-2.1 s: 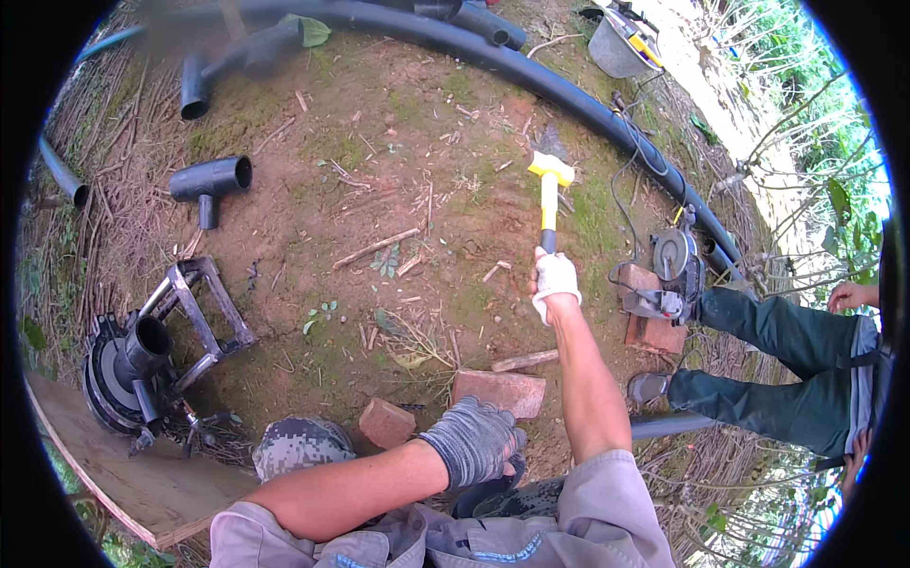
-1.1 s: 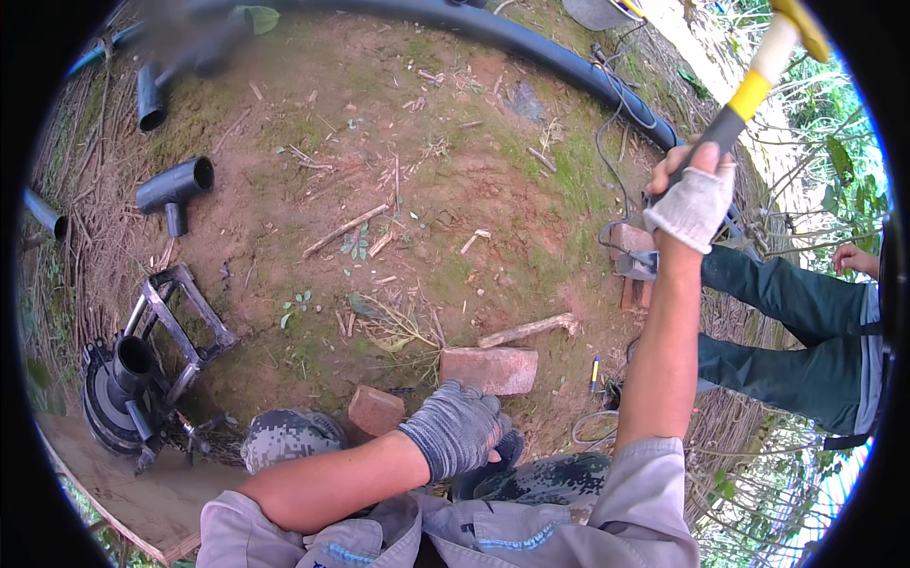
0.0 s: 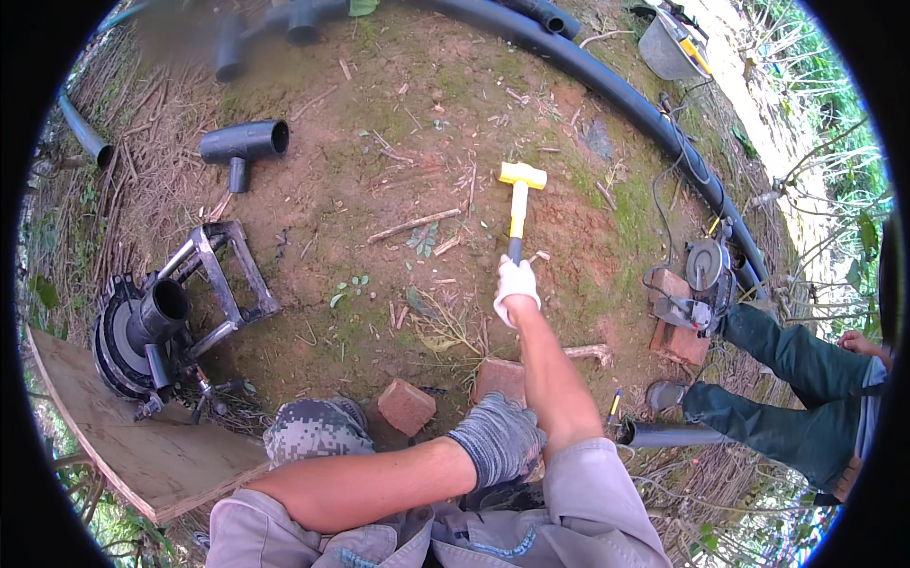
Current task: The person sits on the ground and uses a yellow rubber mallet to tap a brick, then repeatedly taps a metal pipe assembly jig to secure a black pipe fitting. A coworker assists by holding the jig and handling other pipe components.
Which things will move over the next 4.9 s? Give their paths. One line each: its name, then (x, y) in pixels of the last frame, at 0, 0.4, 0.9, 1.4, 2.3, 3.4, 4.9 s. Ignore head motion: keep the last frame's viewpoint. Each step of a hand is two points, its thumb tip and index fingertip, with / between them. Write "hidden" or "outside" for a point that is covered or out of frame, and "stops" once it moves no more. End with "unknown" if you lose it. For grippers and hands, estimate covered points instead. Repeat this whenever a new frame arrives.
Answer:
yellow-headed hammer: (519, 207) (774, 164) (550, 262) (488, 398) (579, 424) (568, 434) (568, 434)
metal pipe jig with clamped black fittings: (171, 312) (171, 312) (171, 312) (171, 312) (171, 312) (163, 330) (182, 332)
plywood board: (128, 440) (128, 440) (128, 440) (128, 440) (162, 466) (181, 342) (181, 342)
left hand: (528, 475)/(526, 449) (529, 479)/(528, 451) (541, 436)/(536, 424) (317, 432)/(288, 384) (113, 497)/(87, 471) (101, 383)/(104, 404) (47, 342)/(49, 340)
right hand: (511, 261)/(513, 266) (703, 218)/(678, 212) (543, 308)/(544, 323) (546, 429)/(556, 413) (609, 468)/(614, 462) (554, 330)/(551, 310) (301, 314)/(307, 305)

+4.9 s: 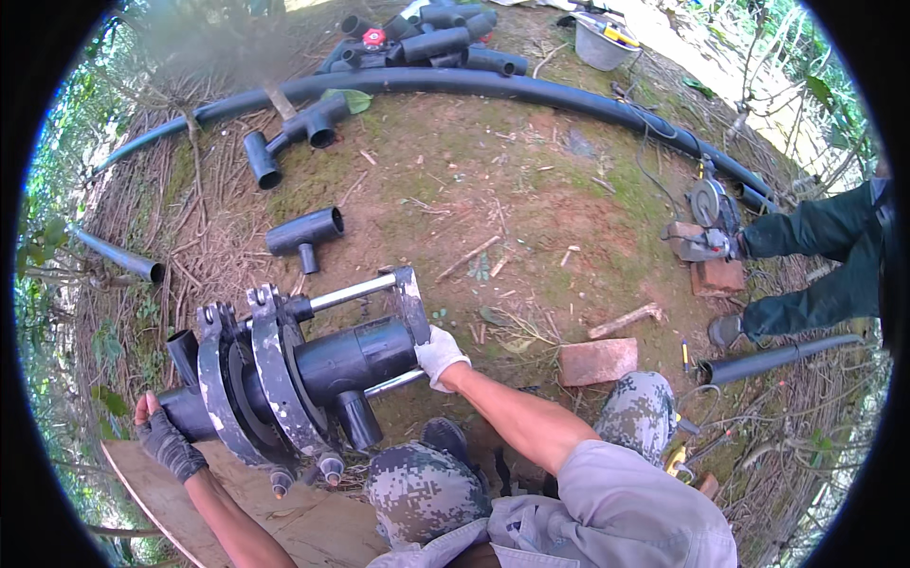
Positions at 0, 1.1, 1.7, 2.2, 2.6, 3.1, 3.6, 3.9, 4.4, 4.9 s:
metal pipe jig with clamped black fittings: (299, 376) (561, 238) (567, 224) stops
plywood board: (256, 518) (256, 518) (256, 518) (256, 518) (256, 518) (256, 518) (306, 395) (305, 401) (226, 438) (214, 414)
left hand: (145, 395)/(146, 396) (432, 182)/(422, 188) (453, 349)/(435, 334) (671, 473)/(706, 447) unknown
right hand: (406, 345)/(409, 339) (640, 250)/(637, 260) (648, 330)/(655, 326) (661, 348)/(667, 337) (662, 349)/(669, 336) (675, 336)/(676, 329) (678, 355)/(683, 355) (665, 354)/(670, 353) (661, 352)/(661, 343) (670, 342)/(676, 332)

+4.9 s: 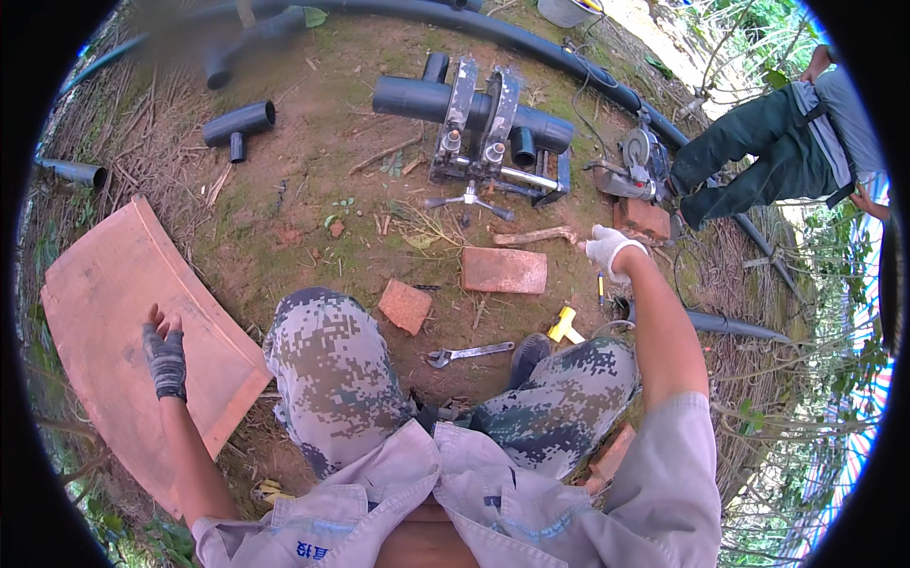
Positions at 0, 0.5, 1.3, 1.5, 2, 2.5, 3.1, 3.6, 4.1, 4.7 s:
metal pipe jig with clamped black fittings: (483, 128) (483, 128) (477, 135) (482, 136) (480, 136) (439, 164) (447, 151) (461, 71) (419, 159) (435, 159)
left hand: (172, 319)/(155, 307) (408, 148)/(385, 150) (432, 136)/(433, 126) (427, 133)/(432, 133) unknown
right hand: (581, 248)/(590, 243) (562, 215)/(565, 221) (566, 170)/(558, 180) (566, 170)/(559, 181) (555, 179)/(556, 177) (520, 214)/(523, 214) (524, 197)/(530, 195) (573, 123)/(581, 123) (511, 187)/(516, 192) (524, 209)/(533, 212)

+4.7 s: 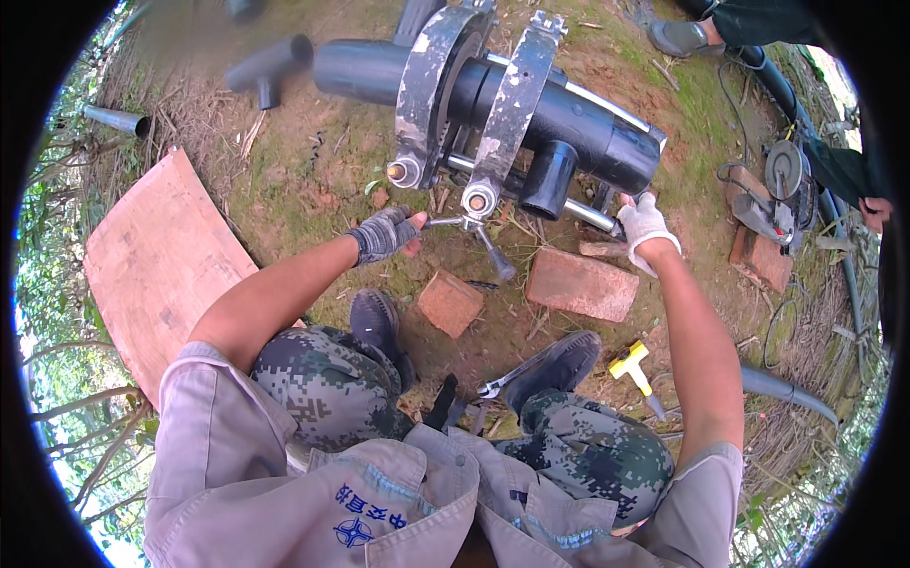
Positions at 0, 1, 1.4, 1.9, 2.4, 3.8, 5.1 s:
metal pipe jig with clamped black fittings: (498, 125) (497, 112) (497, 112) (497, 112) (497, 112) (497, 112) (489, 101)
left hand: (423, 221)/(413, 231) (378, 171)/(360, 169) (515, 349)/(500, 301) (392, 163)/(381, 171) (440, 284)/(445, 250) (423, 219)/(419, 207) (371, 108)/(364, 122)
right hand: (622, 202)/(634, 204) (609, 247)/(630, 241) (631, 282)/(639, 264) (585, 315)/(599, 284) (450, 415)/(483, 358) (506, 406)/(511, 345) (480, 418)/(492, 376)

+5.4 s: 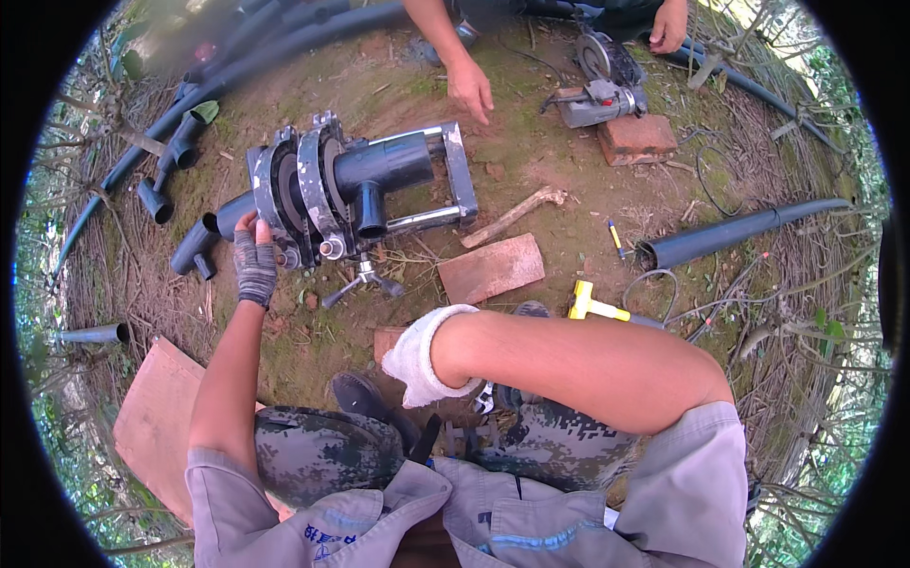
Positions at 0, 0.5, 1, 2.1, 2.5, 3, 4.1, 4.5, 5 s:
yellow-headed hammer: (604, 310) (604, 310) (604, 310) (604, 310) (604, 310) (604, 310) (602, 312) (598, 314) (583, 300)
metal pipe jig with clamped black fittings: (334, 187) (330, 199) (327, 197) (327, 186) (328, 180) (351, 181) (335, 174) (345, 175) (356, 152)
thick wooden stick: (513, 216) (513, 216) (513, 216) (530, 234) (604, 312) (606, 394) hidden hidden hidden
left hand: (259, 221)/(254, 213) (291, 213)/(256, 206) (292, 213)/(249, 181) (273, 193)/(253, 165) (273, 192)/(254, 161) (264, 196)/(243, 165) (276, 192)/(248, 158) (286, 171)/(262, 143) (302, 124)/(283, 101)
right hand: (414, 402)/(417, 376) (422, 316)/(440, 288) (485, 240)/(504, 227) (516, 245)/(517, 234) (604, 324)/(612, 310) (543, 341)/(550, 337) (592, 321)/(601, 309) (594, 325)/(604, 312) (587, 310)/(596, 301)

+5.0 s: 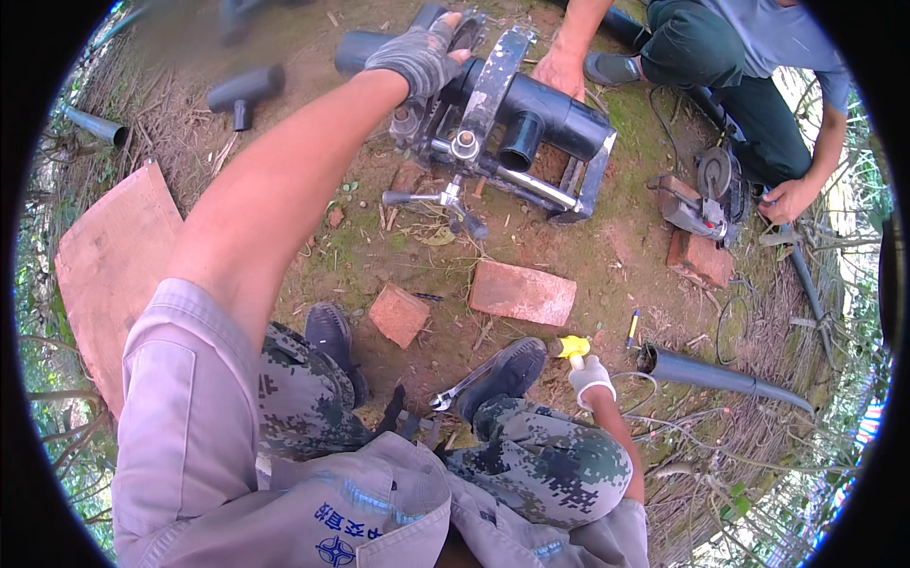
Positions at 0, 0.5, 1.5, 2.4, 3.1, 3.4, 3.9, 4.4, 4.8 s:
yellow-headed hammer: (577, 362) (571, 370) (570, 374) (551, 317) (405, 224) (406, 200) (408, 278) (406, 286) (402, 295)
metal pipe jig with clamped black fittings: (491, 114) (497, 93) stops
half brick: (398, 314) (398, 314) (408, 194) (402, 194) (402, 194) (402, 194) (402, 194) (410, 182) (410, 186)
left hand: (462, 50)/(456, 14) (390, 246)/(399, 225) (406, 216)/(389, 165) (377, 158)/(350, 138) (195, 72)/(198, 62) (217, 64)/(220, 55) (281, 75)/(275, 70) (415, 214)/(403, 188) (411, 227)/(409, 196)
right hand: (576, 372)/(586, 368) (564, 387)/(576, 382) (566, 386)/(575, 383) (556, 349)/(558, 326) (400, 244)/(419, 248) (387, 229)/(401, 218) (405, 300)/(423, 306) (401, 310)/(420, 315) (394, 316)/(413, 318)

